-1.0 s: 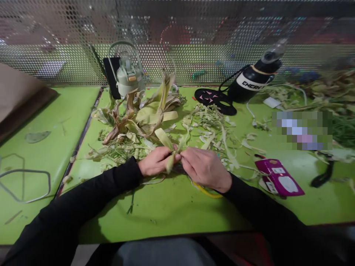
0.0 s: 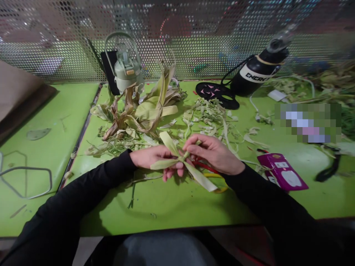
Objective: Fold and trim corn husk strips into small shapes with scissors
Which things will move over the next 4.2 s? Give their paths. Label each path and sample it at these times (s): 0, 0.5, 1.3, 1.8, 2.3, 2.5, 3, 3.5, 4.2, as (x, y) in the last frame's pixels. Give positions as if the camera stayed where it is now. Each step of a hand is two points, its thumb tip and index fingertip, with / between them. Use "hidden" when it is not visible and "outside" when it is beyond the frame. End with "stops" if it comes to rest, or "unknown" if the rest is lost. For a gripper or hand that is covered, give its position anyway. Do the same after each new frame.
small knotted bundle of pale green corn husk strips: (181, 159) (181, 150) (175, 135) (180, 142) (179, 139) (179, 140) (180, 140) (176, 139) (180, 137)
left hand: (188, 164)/(183, 170) (186, 156)/(177, 161) (181, 140)/(175, 147) (180, 145)/(183, 145) (181, 140)/(178, 137) (181, 147)/(181, 144) (185, 147)/(180, 137) (178, 141)/(173, 138) (183, 144)/(176, 142)
right hand: (185, 146)/(185, 148) (182, 154)/(183, 156) (184, 145)/(183, 136) (185, 154)/(177, 150) (178, 159)/(176, 159) (180, 155)/(179, 157) (183, 142)/(185, 139) (183, 149)/(178, 148) (186, 147)/(183, 144)

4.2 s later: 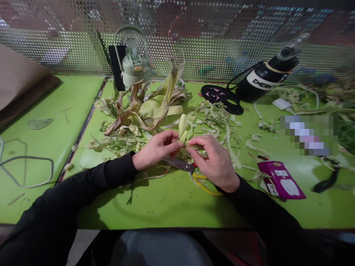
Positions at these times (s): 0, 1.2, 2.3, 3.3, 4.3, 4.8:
small knotted bundle of pale green corn husk strips: (184, 137) (185, 148) (186, 141) (179, 150) (184, 150) (184, 148)
left hand: (187, 144)/(179, 142) (186, 156)/(181, 152) (185, 147)/(187, 144) (190, 150)/(178, 144) (183, 151)/(180, 147) (187, 146)/(180, 144)
right hand: (189, 147)/(186, 145) (191, 149)/(191, 144) (191, 140)/(195, 133) (182, 151)/(178, 148) (189, 147)/(187, 151) (189, 146)/(188, 148)

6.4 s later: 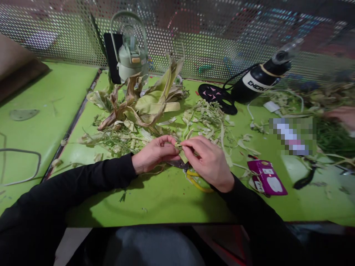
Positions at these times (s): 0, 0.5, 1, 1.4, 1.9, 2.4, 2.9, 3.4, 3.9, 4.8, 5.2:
small knotted bundle of pale green corn husk strips: (179, 147) (180, 148) (180, 146) (182, 146) (181, 145) (183, 143) (183, 146) (185, 144) (182, 146) (187, 139) (181, 141)
left hand: (181, 150)/(174, 144) (181, 147)/(177, 143) (181, 146)/(177, 144) (182, 148)/(179, 146) (183, 145)/(177, 144) (183, 144)/(177, 143) (181, 148)/(177, 147) (186, 146)/(179, 143) (180, 148)/(176, 147) (184, 146)/(183, 136) (187, 153)/(184, 140)
right hand: (185, 146)/(181, 146) (185, 145)/(182, 148) (186, 144)/(183, 146) (186, 145)/(185, 145) (182, 147)/(182, 141) (184, 147)/(183, 141) (185, 148)/(184, 143) (185, 147)/(183, 141) (187, 148)/(185, 144) (193, 135)/(192, 138) (186, 139)/(187, 140)

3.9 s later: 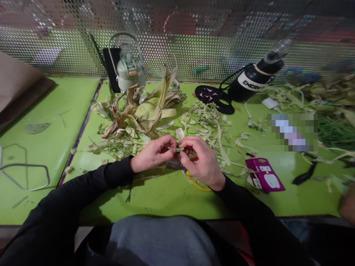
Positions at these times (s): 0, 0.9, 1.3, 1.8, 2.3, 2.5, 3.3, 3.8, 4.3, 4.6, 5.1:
small knotted bundle of pale green corn husk strips: (179, 150) (183, 144) (178, 146) (173, 142) (175, 156) (177, 158) (182, 172) (171, 137) (169, 121) (174, 128) (177, 136)
left hand: (177, 151)/(173, 151) (180, 150)/(180, 140) (183, 156)/(181, 144) (180, 146)/(174, 139) (183, 161)/(178, 157) (177, 161)/(176, 161) (186, 174)/(177, 183) (173, 128)/(176, 132) (171, 119)/(168, 120) (170, 121)/(169, 126) (177, 143)/(185, 133)
right hand: (184, 151)/(181, 148) (188, 140)/(187, 142) (182, 143)/(184, 144) (181, 154)/(187, 147) (179, 150)/(182, 155) (179, 154)/(190, 165) (176, 155)/(175, 159) (192, 142)/(182, 142) (171, 119)/(173, 121) (177, 125)/(181, 129) (177, 132)/(179, 135)

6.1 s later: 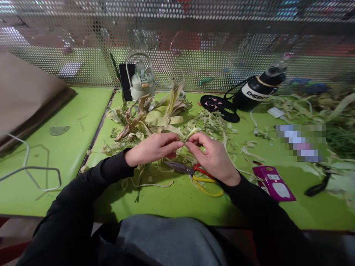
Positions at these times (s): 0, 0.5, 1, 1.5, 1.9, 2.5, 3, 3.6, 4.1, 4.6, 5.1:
small knotted bundle of pale green corn husk strips: (185, 143) (180, 145) (185, 146) (188, 147) (188, 145) (188, 146) (188, 154) (195, 157) (187, 147) (185, 151) (185, 135)
left hand: (182, 142)/(176, 146) (176, 146)/(175, 143) (181, 148)/(176, 147) (184, 146)/(182, 147) (184, 145)/(182, 146) (184, 148)/(183, 145) (185, 158)/(188, 151) (192, 160)/(186, 163) (187, 148)/(188, 149) (190, 157)/(187, 155) (180, 138)/(187, 130)
right hand: (186, 142)/(189, 145) (185, 144)/(185, 145) (186, 148)/(185, 149) (188, 148)/(186, 143) (187, 147)/(188, 144) (187, 149)/(185, 140) (189, 144)/(189, 144) (194, 138)/(197, 143) (190, 145)/(192, 147) (197, 147)/(209, 147) (198, 136)/(199, 140)

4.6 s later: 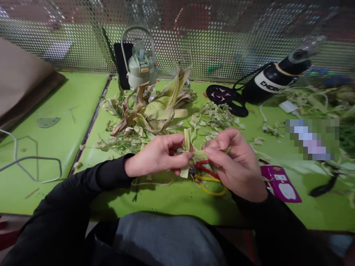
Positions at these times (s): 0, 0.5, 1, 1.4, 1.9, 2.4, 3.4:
small knotted bundle of pale green corn husk strips: (190, 151) (190, 132) (191, 145) (190, 146) (192, 144) (192, 149) (190, 164)
left hand: (196, 158)/(192, 155) (184, 135)/(192, 125) (194, 148)/(189, 145) (190, 141)/(190, 141) (193, 146)/(192, 146) (196, 153)/(192, 158) (192, 169)/(180, 171)
right hand: (204, 147)/(219, 148) (206, 134)/(206, 138) (189, 155)/(202, 167) (190, 155)/(203, 168) (192, 139)/(196, 148) (200, 138)/(209, 156) (194, 144)/(187, 138)

